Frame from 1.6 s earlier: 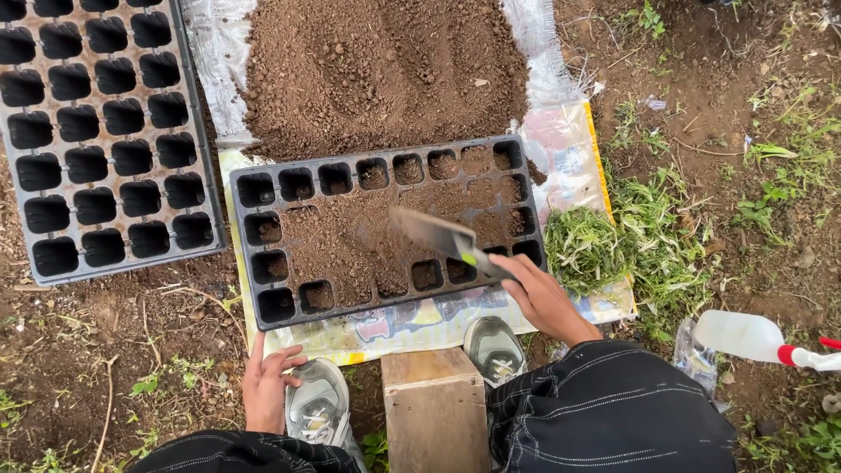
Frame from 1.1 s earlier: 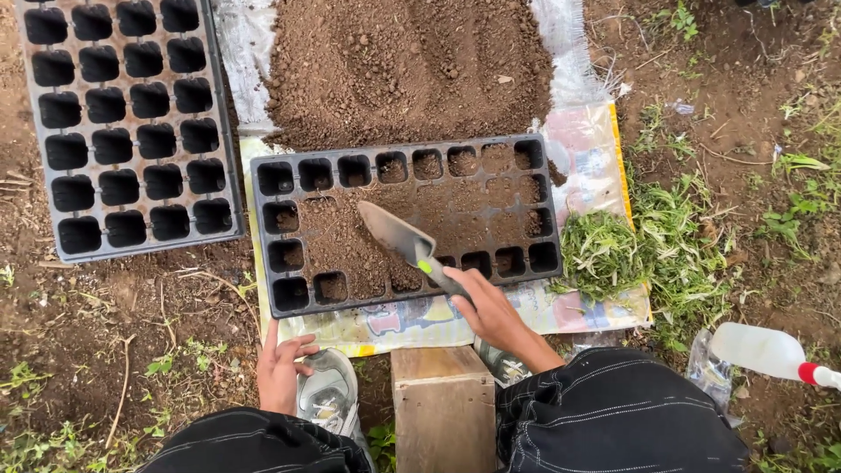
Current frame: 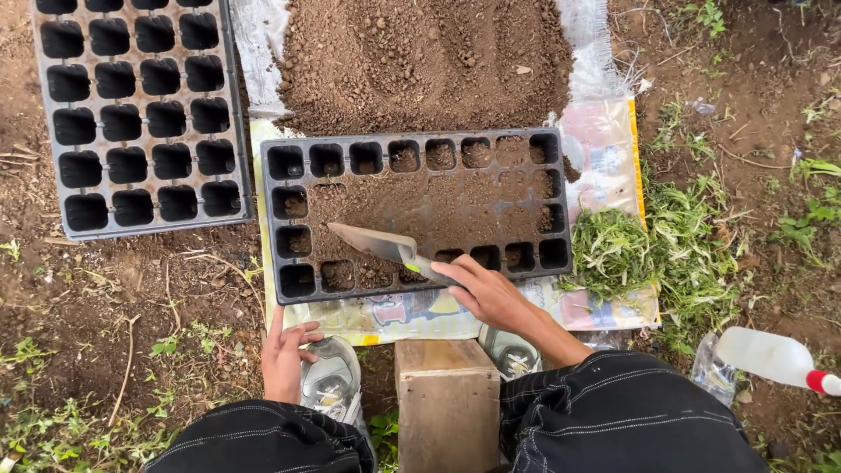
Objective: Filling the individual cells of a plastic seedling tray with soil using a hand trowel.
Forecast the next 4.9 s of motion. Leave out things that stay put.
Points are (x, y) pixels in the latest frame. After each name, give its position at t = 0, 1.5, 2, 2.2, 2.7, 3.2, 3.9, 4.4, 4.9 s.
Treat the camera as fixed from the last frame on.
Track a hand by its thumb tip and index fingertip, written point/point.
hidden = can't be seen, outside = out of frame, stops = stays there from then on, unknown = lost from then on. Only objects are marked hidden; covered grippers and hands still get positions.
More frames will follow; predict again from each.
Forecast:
grey hand trowel with green spot: (399, 252) (411, 188) (410, 203) (435, 165) (371, 208) (375, 195) (350, 274) (394, 272) (494, 131)
right hand: (453, 289)/(434, 265) (458, 225)/(446, 202) (455, 241)/(441, 219) (476, 212)/(469, 187) (408, 254)/(399, 229) (413, 242)/(405, 214) (405, 304)/(385, 284) (453, 302)/(432, 283) (529, 164)/(517, 151)

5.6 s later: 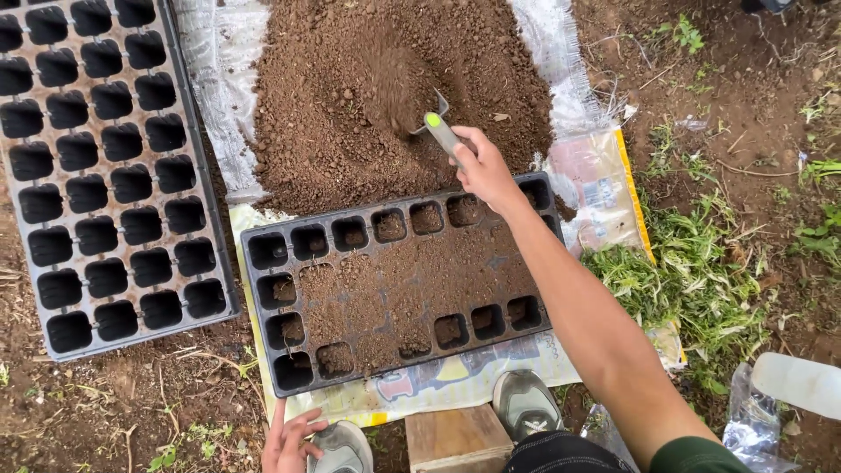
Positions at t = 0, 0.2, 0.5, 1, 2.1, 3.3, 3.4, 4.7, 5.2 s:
grey hand trowel with green spot: (428, 114) (446, 123) (487, 188) (547, 298) (552, 253) (421, 113) (422, 114) (367, 286) (360, 269)
right hand: (456, 146)/(449, 131) (486, 162)/(474, 145) (531, 234)/(518, 209) (603, 347)/(589, 315) (592, 307)/(588, 281) (441, 134)/(437, 124) (445, 135)/(439, 124) (424, 307)/(410, 283) (414, 304)/(398, 285)

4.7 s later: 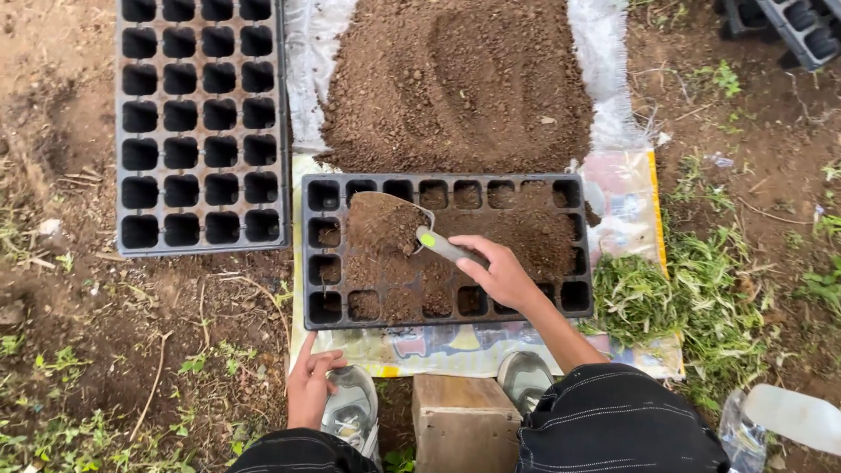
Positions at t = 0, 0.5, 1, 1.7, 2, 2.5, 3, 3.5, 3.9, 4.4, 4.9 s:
grey hand trowel with green spot: (414, 233) (412, 215) (435, 249) (430, 222) (411, 269) (413, 238) (412, 240) (376, 283) (420, 231) (390, 286) (460, 237)
right hand: (462, 259)/(451, 239) (453, 256)/(443, 235) (484, 280)/(468, 264) (473, 263)/(463, 243) (462, 298)/(445, 283) (458, 279)/(446, 262) (444, 291)/(436, 270) (421, 325)/(405, 305) (451, 282)/(445, 258) (435, 329)/(419, 309) (489, 290)/(484, 265)

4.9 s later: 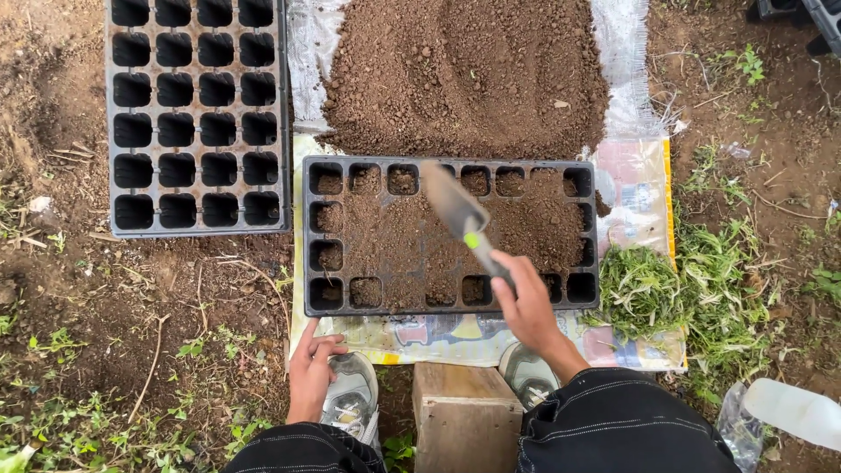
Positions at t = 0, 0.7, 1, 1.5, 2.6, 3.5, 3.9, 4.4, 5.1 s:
grey hand trowel with green spot: (467, 225) (427, 211) (404, 217) (389, 205) (400, 220) (536, 236) (596, 234) (575, 267) (578, 277)
right hand: (495, 280)/(490, 254) (456, 266)/(450, 243) (436, 268)/(429, 241) (428, 251)/(417, 228) (441, 269)/(431, 244) (566, 293)/(563, 261) (629, 283)/(624, 257) (613, 319)/(605, 291) (598, 339)/(598, 308)

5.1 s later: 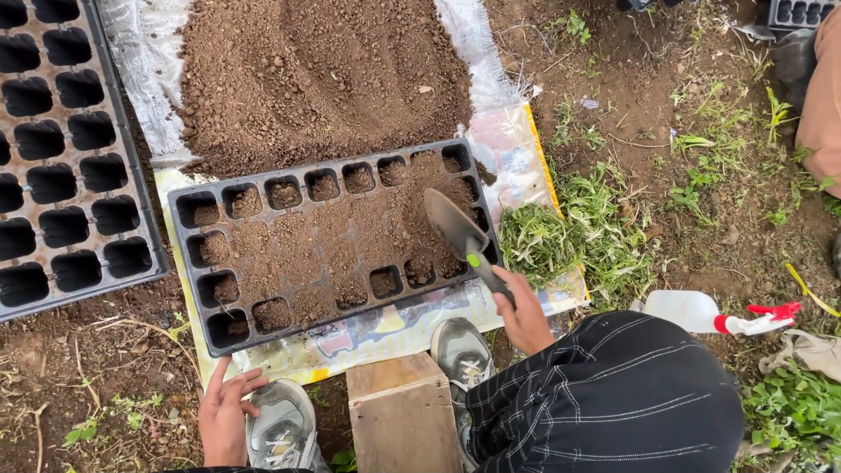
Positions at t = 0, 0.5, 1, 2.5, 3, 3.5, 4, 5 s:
grey hand trowel with green spot: (468, 244) (418, 260) (401, 243) (422, 254) (394, 263) (412, 200) (386, 265) (401, 251)
left hand: (239, 378)/(224, 356) (240, 378)/(225, 356) (242, 380)/(228, 356) (241, 378)/(234, 355) (240, 377)/(240, 357) stops
right hand: (497, 295)/(492, 268) (465, 295)/(450, 273) (456, 264)/(436, 244) (473, 275)/(456, 257) (449, 280)/(429, 262) (454, 236)/(444, 215) (441, 281)/(420, 265) (452, 274)/(435, 256)

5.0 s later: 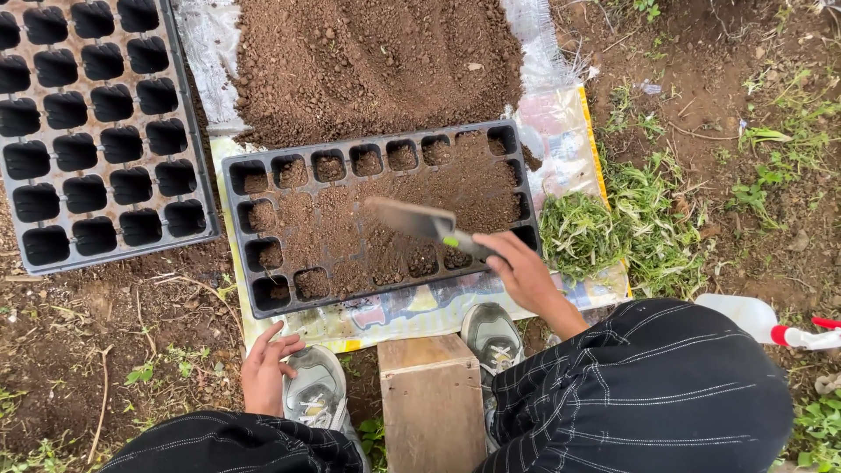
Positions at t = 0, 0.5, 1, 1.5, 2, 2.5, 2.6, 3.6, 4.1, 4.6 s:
grey hand trowel with green spot: (440, 230) (460, 244) (496, 246) (521, 146) (500, 206) (529, 202) (525, 199) (511, 217) (493, 254) (531, 197)
right hand: (491, 258)/(474, 237) (514, 254)/(495, 241) (550, 263)/(530, 246) (562, 184)/(551, 157) (553, 223)/(532, 204) (577, 227)/(563, 205) (571, 227)/(556, 206) (557, 252)/(546, 227) (548, 272)/(532, 254) (573, 240)/(563, 218)

